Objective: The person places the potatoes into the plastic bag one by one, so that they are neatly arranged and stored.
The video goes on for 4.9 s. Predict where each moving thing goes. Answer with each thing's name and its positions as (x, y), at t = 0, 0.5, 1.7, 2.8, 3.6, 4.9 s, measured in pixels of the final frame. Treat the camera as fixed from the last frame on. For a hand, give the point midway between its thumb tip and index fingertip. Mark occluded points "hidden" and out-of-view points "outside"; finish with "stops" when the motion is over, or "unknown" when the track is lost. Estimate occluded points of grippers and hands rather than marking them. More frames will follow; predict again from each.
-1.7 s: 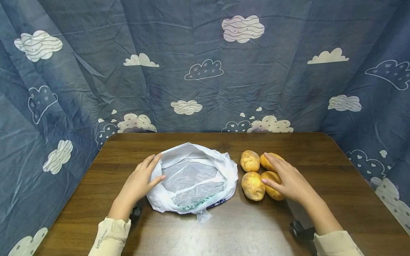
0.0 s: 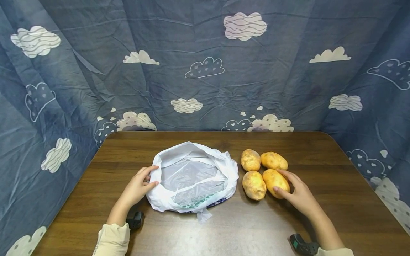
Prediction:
yellow potato: (276, 183) (279, 179) (260, 163) (209, 148) (184, 154) (174, 168)
right hand: (280, 178) (284, 175) (267, 160) (215, 145) (189, 152) (178, 164)

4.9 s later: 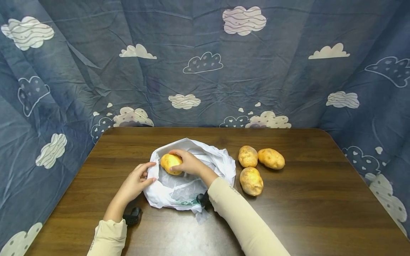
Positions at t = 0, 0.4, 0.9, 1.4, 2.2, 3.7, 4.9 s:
right hand: (176, 160) (176, 158) (178, 151) (191, 148) (226, 156) (258, 178) (258, 178)

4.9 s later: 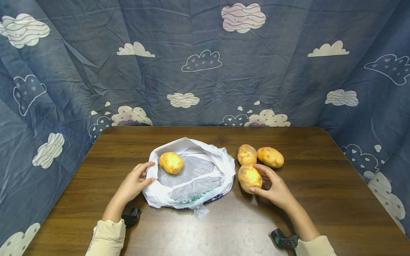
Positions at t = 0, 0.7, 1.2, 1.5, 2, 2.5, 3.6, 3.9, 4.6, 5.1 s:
yellow potato: (250, 178) (242, 167) (225, 155) (214, 150) (200, 149) (192, 151) (192, 156) stops
right hand: (257, 176) (250, 166) (233, 155) (222, 149) (206, 146) (198, 148) (198, 153) (199, 151) (206, 143) (219, 143)

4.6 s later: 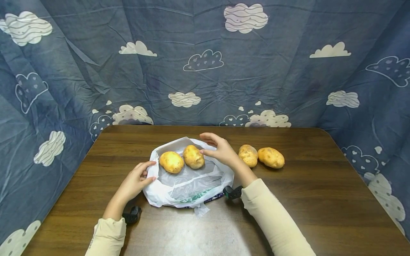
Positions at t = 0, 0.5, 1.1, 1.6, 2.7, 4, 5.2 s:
oblong yellow potato: (271, 158) (271, 158) (271, 158) (271, 158) (272, 159) (262, 149) (208, 156)
right hand: (207, 143) (220, 142) (242, 145) (262, 148) (282, 155) (272, 148) (217, 155)

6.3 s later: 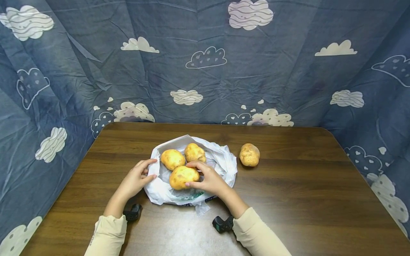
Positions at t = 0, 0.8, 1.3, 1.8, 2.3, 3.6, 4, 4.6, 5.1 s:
right hand: (193, 174) (187, 179) (195, 170) (214, 157) (234, 150) (254, 152) stops

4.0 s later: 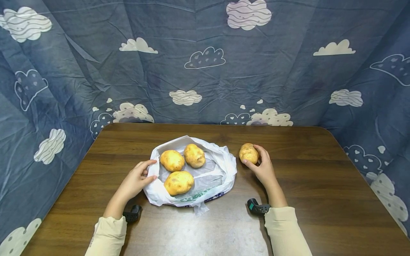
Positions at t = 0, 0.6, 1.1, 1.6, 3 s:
brownish yellow potato: (249, 154) (248, 154) (246, 153) (237, 155) (210, 173)
right hand: (254, 153) (254, 152) (252, 152) (245, 155) (214, 172)

